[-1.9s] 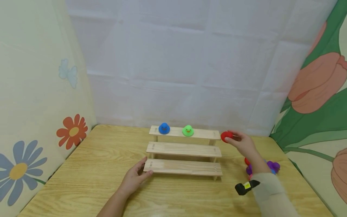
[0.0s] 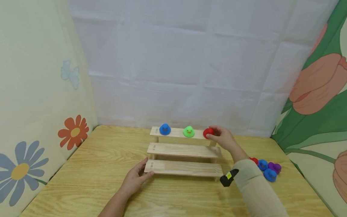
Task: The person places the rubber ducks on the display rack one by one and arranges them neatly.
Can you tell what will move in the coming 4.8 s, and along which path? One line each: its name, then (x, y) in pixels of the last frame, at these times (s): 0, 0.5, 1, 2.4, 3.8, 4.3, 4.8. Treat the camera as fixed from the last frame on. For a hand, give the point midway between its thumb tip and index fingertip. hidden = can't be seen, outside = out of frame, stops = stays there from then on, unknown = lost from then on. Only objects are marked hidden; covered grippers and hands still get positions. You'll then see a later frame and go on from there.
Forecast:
right hand: (196, 130) (199, 130) (207, 134) (247, 157) (256, 170) stops

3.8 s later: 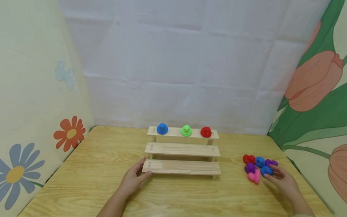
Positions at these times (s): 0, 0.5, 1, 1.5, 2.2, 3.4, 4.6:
blue rubber duck: (266, 171) (266, 171) (266, 172) (266, 171) (261, 162) (229, 150) (196, 148)
right hand: (254, 167) (253, 167) (253, 168) (253, 167) (247, 159) (217, 148) (185, 146)

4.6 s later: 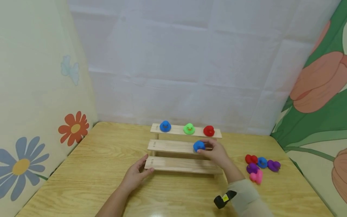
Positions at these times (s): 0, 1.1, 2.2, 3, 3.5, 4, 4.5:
blue rubber duck: (199, 146) (170, 144) (164, 143) stops
right hand: (187, 144) (157, 142) (151, 142) (153, 140) (161, 140) (173, 142) (190, 145)

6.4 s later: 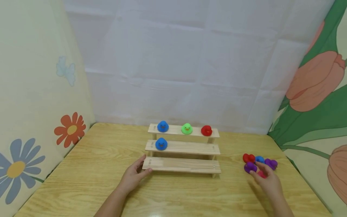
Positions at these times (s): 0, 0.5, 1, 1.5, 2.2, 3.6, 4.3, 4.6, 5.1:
pink rubber duck: (261, 174) (264, 175) (263, 177) (262, 178) (261, 169) (219, 150) (204, 147) (198, 145) (190, 145)
right hand: (240, 165) (246, 168) (248, 170) (248, 174) (248, 166) (208, 147) (193, 144) (186, 143) (177, 142)

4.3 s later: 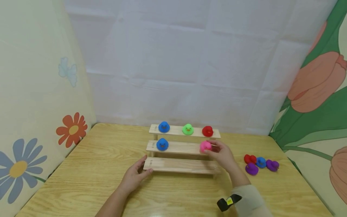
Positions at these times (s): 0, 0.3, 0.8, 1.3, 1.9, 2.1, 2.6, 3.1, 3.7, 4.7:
pink rubber duck: (205, 147) (199, 146) (191, 146) (186, 146) stops
right hand: (194, 144) (187, 143) (178, 143) (174, 144) (174, 144) (174, 143) (176, 143) (183, 145) (194, 146) (225, 154)

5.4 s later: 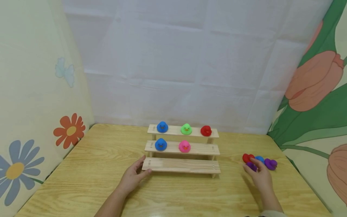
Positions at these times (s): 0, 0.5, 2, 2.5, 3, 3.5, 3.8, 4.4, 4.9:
purple rubber duck: (251, 167) (250, 167) hidden hidden (239, 161) (234, 155) (231, 152) (221, 149) (214, 148)

